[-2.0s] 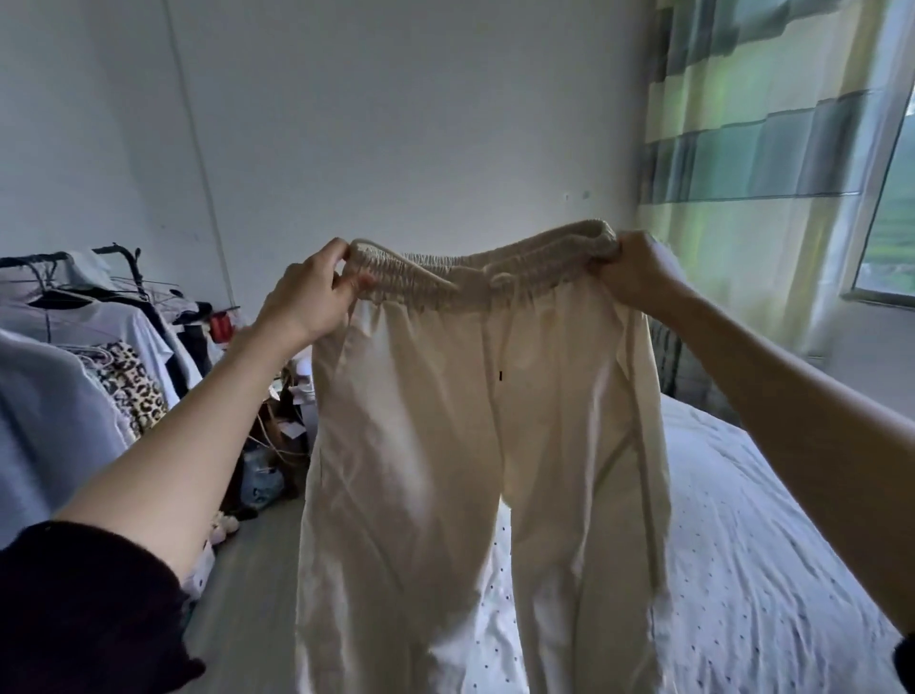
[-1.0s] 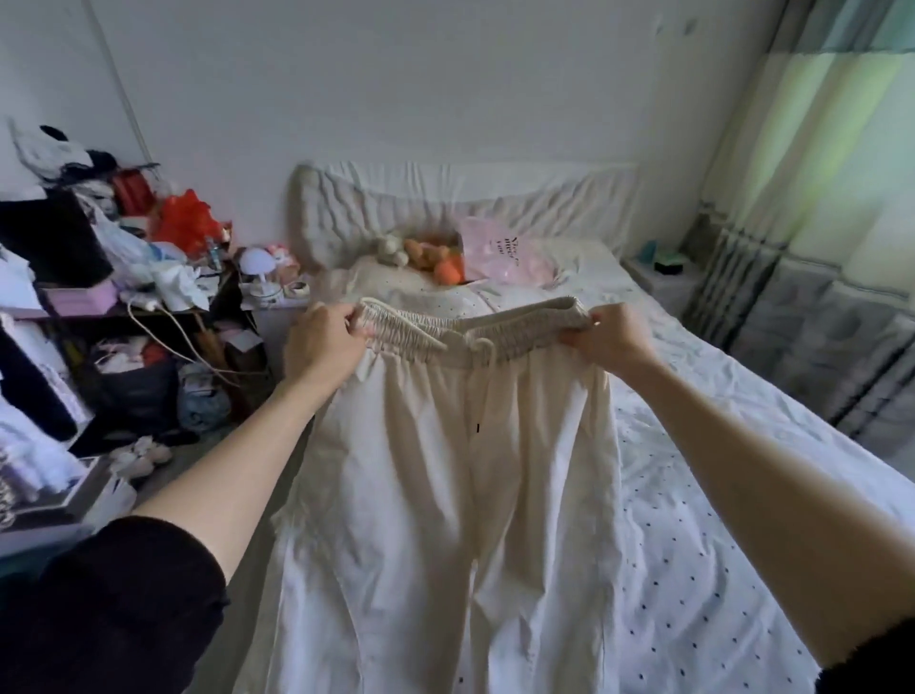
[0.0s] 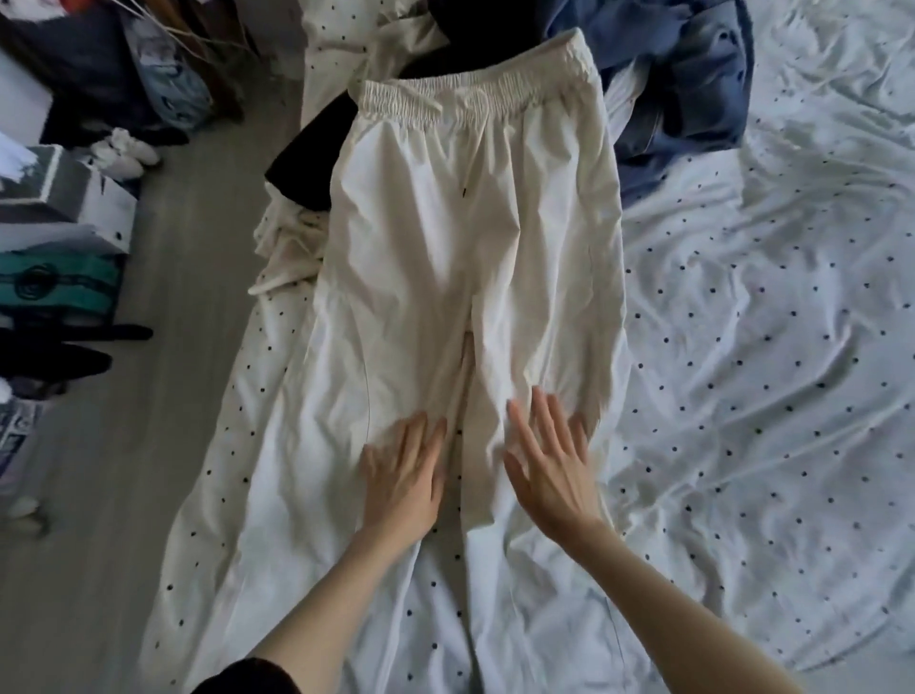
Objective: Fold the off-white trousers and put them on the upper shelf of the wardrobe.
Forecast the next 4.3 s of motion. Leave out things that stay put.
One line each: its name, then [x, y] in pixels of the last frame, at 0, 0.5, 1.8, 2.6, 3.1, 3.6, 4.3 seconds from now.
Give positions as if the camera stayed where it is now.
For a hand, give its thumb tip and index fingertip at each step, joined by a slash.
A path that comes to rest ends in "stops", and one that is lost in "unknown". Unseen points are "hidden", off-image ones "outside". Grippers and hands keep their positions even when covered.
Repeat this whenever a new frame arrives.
off-white trousers: [457, 329] [414, 402] [454, 683] [522, 547] [520, 524] [507, 479] [460, 400]
left hand: [440, 476]/[441, 423] [369, 683]/[376, 624] outside [581, 686]/[600, 641] [597, 692]/[601, 651] [440, 514]/[417, 503] [348, 374]/[342, 358]
right hand: [506, 448]/[515, 396] [471, 659]/[485, 613] outside outside outside [566, 590]/[560, 541] [456, 406]/[458, 362]

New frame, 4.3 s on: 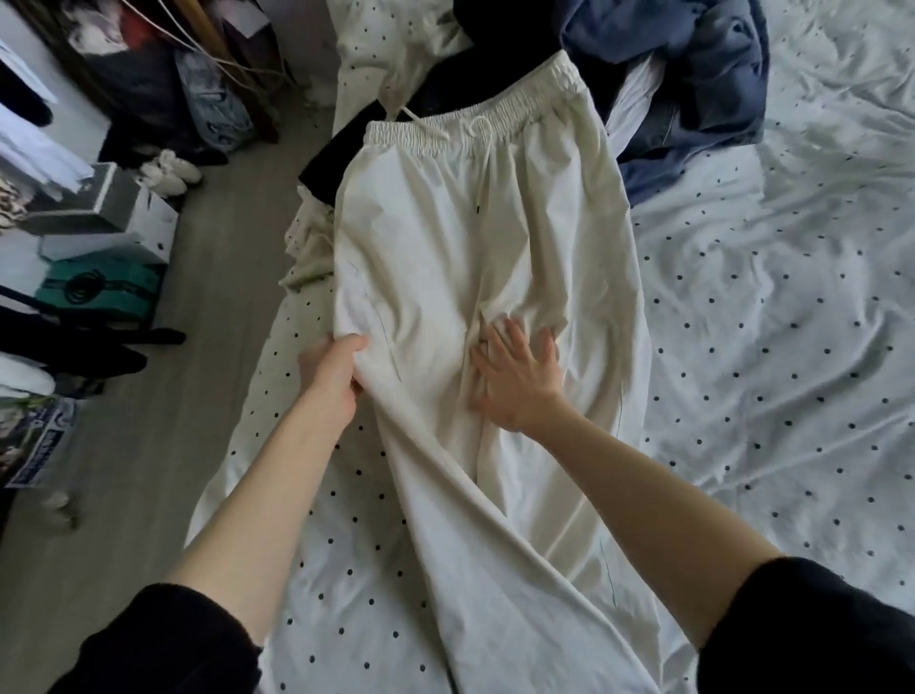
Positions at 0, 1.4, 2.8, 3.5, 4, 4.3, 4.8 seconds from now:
off-white trousers: [479, 372] [559, 377] [544, 320] [549, 251] [547, 177] [520, 175] [557, 301]
left hand: [370, 343]/[365, 329] [528, 432]/[520, 378] [482, 198]/[472, 184] [511, 138]/[502, 155] [490, 49]/[486, 32] [476, 27]/[465, 5] [491, 181]/[472, 119]
right hand: [474, 380]/[476, 340] [636, 442]/[647, 464] [525, 141]/[549, 122] [583, 100]/[591, 98] [569, 13]/[573, 30] outside [595, 151]/[594, 110]

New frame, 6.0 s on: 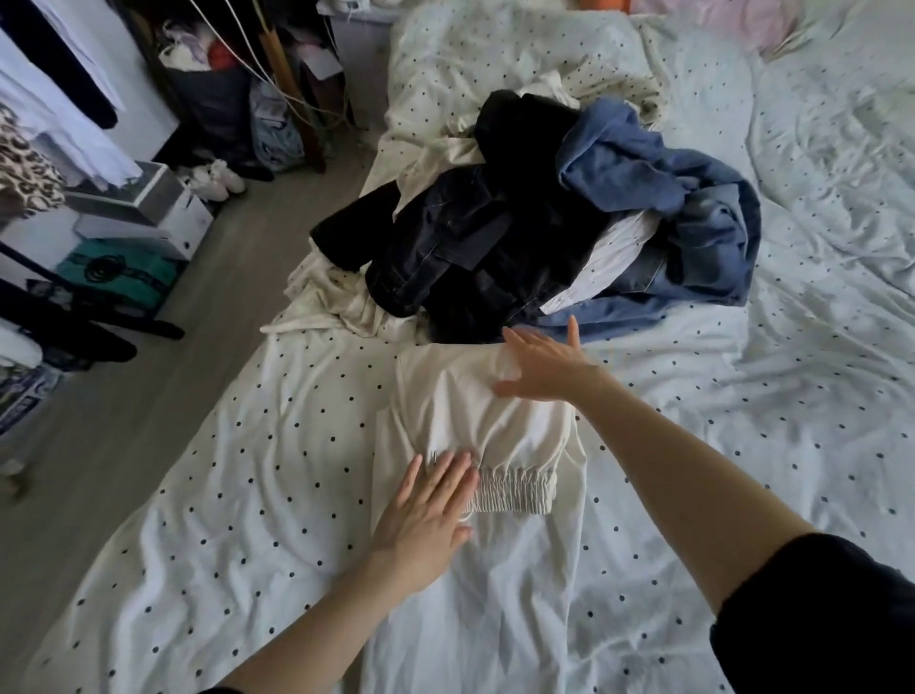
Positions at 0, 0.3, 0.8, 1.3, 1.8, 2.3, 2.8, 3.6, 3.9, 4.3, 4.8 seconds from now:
off-white trousers: [479, 494] [476, 496] [452, 634] outside outside [455, 691] [503, 475] [509, 513] [503, 506] [505, 514] [495, 617]
left hand: [465, 549]/[467, 485] [462, 544]/[464, 477] [399, 602]/[445, 550] outside/[405, 693] outside/[428, 654] [430, 559]/[429, 539] [473, 268]/[484, 257] [495, 503]/[510, 418] [484, 549]/[492, 453] [444, 522]/[477, 470] [417, 563]/[447, 553]
right hand: [490, 381]/[503, 322] [502, 359]/[505, 338] [525, 529]/[513, 497] outside [486, 676]/[496, 600] [492, 556]/[490, 545] [631, 311]/[609, 292] [555, 434]/[564, 423] [511, 395]/[530, 356] [523, 378]/[528, 347] [549, 622]/[538, 578]

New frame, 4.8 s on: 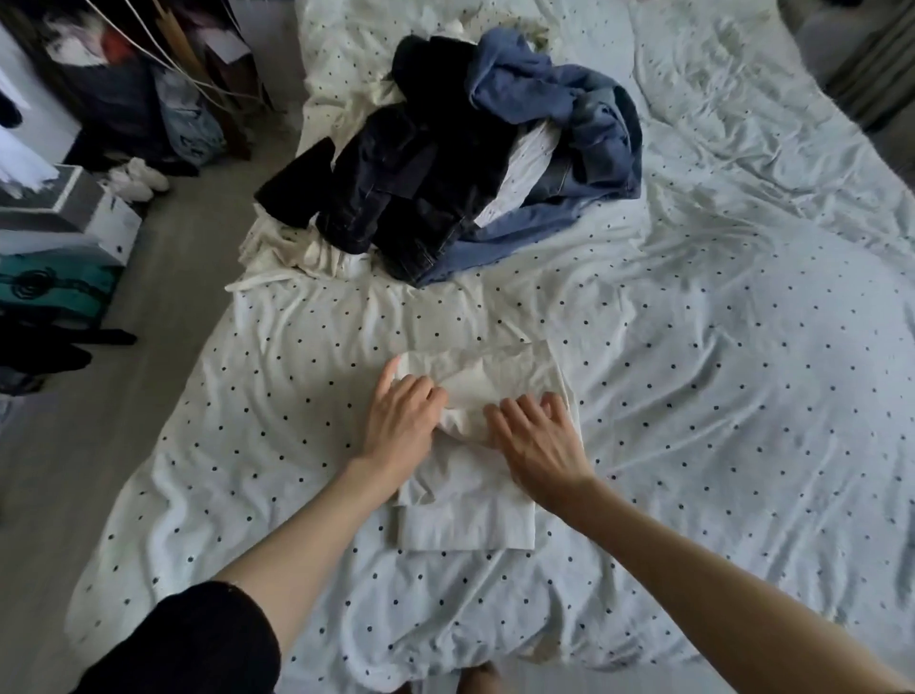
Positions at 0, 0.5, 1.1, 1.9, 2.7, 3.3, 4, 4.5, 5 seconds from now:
off-white trousers: [475, 444] [471, 436] [473, 432] [472, 367] [483, 302] [505, 274] [489, 372] [482, 414] [483, 413]
left hand: [406, 418]/[428, 405] [434, 456]/[390, 376] [397, 413]/[382, 394] [381, 315]/[401, 301] [411, 243]/[403, 210] [383, 226]/[375, 158] [394, 370]/[396, 345] [405, 473]/[423, 432] [450, 390]/[448, 339]
right hand: [516, 441]/[503, 410] [491, 432]/[541, 363] [525, 416]/[530, 402] [541, 322]/[541, 317] [551, 236]/[566, 233] [643, 184]/[668, 147] [572, 350]/[571, 330] [541, 486]/[535, 439] [520, 436]/[543, 409]

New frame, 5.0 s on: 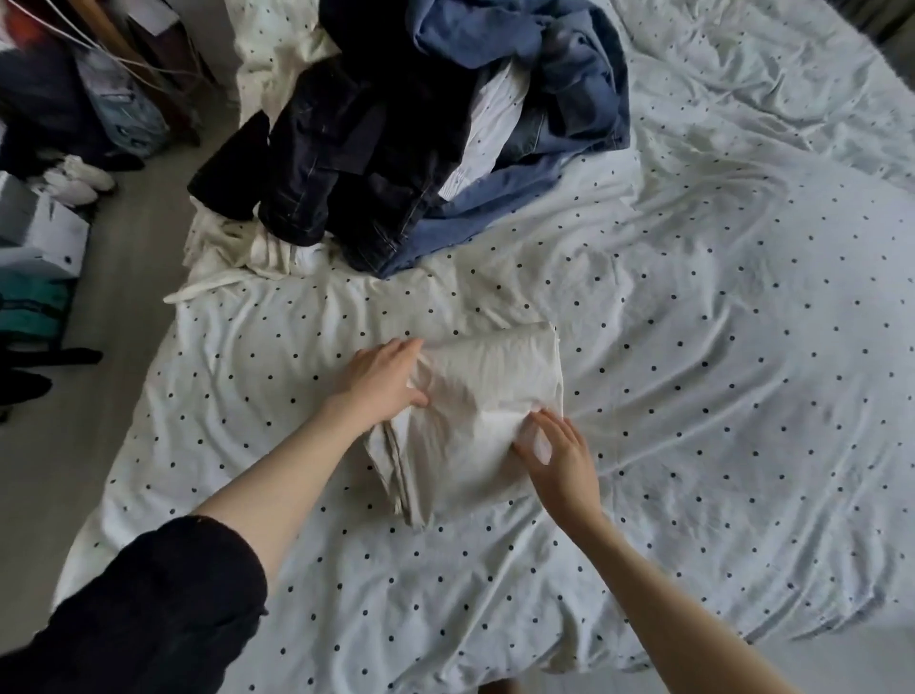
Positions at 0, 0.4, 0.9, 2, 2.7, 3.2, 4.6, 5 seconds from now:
off-white trousers: [469, 418] [468, 417] [521, 421] hidden hidden hidden hidden hidden
left hand: [429, 396]/[421, 337] [417, 390]/[418, 374] [445, 405]/[448, 389] unknown
right hand: [512, 441]/[536, 406] [521, 435]/[544, 425] [608, 434]/[641, 446] unknown

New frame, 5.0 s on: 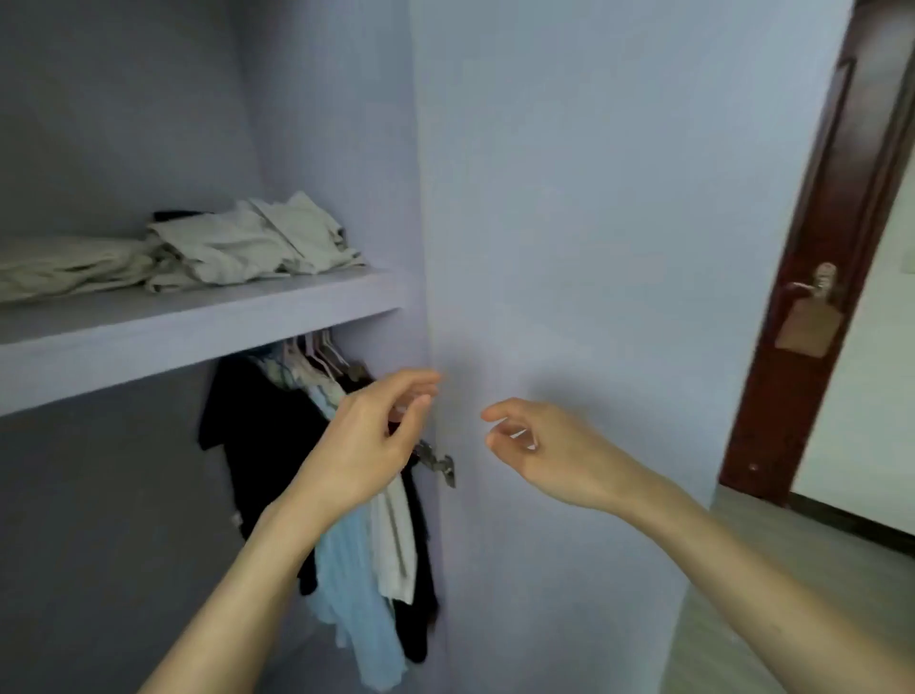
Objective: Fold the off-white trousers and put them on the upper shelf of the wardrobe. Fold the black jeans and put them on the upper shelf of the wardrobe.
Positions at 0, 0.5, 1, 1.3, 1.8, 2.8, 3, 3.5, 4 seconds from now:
left hand: [428, 397]/[445, 377] outside outside outside outside outside outside unknown
right hand: [484, 433]/[471, 414] outside outside outside outside outside outside unknown

